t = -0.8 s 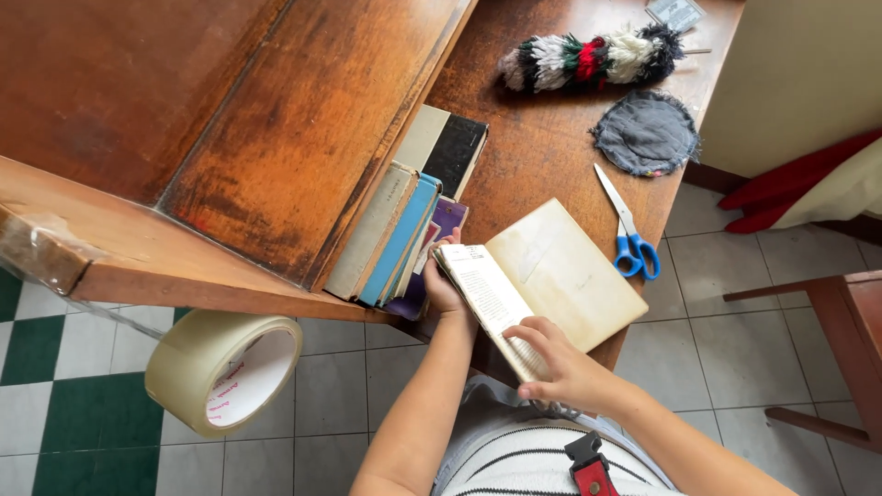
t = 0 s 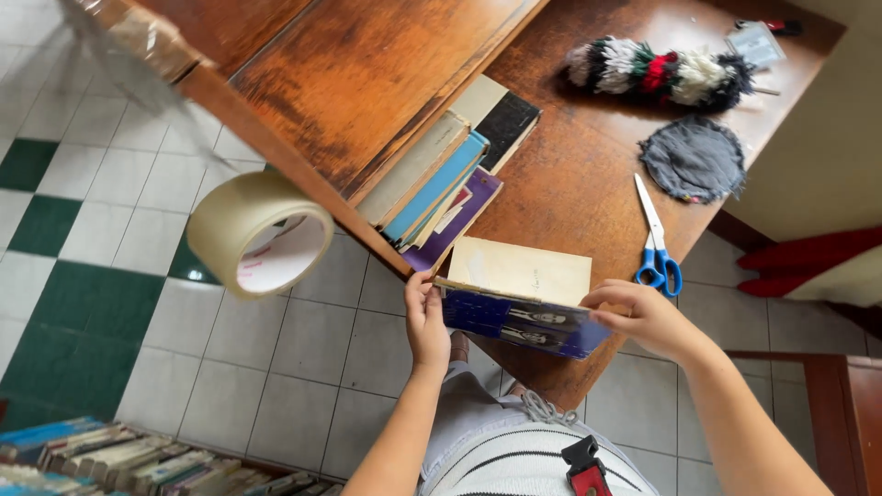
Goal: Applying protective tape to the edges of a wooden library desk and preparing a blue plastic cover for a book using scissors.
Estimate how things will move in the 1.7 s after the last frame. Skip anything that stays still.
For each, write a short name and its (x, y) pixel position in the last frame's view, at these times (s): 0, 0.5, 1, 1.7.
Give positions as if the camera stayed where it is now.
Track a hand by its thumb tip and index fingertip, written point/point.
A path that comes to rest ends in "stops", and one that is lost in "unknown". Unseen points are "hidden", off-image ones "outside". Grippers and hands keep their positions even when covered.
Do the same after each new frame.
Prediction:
blue book with two portraits on the cover: (521, 303) (520, 287) (487, 278) (481, 271)
left hand: (430, 289)/(430, 279) (450, 308)/(458, 307) (457, 335)/(458, 326) (398, 303)/(408, 312)
right hand: (587, 318)/(576, 309) (588, 246)/(580, 241) (556, 218)/(545, 214) (579, 206)/(579, 186)

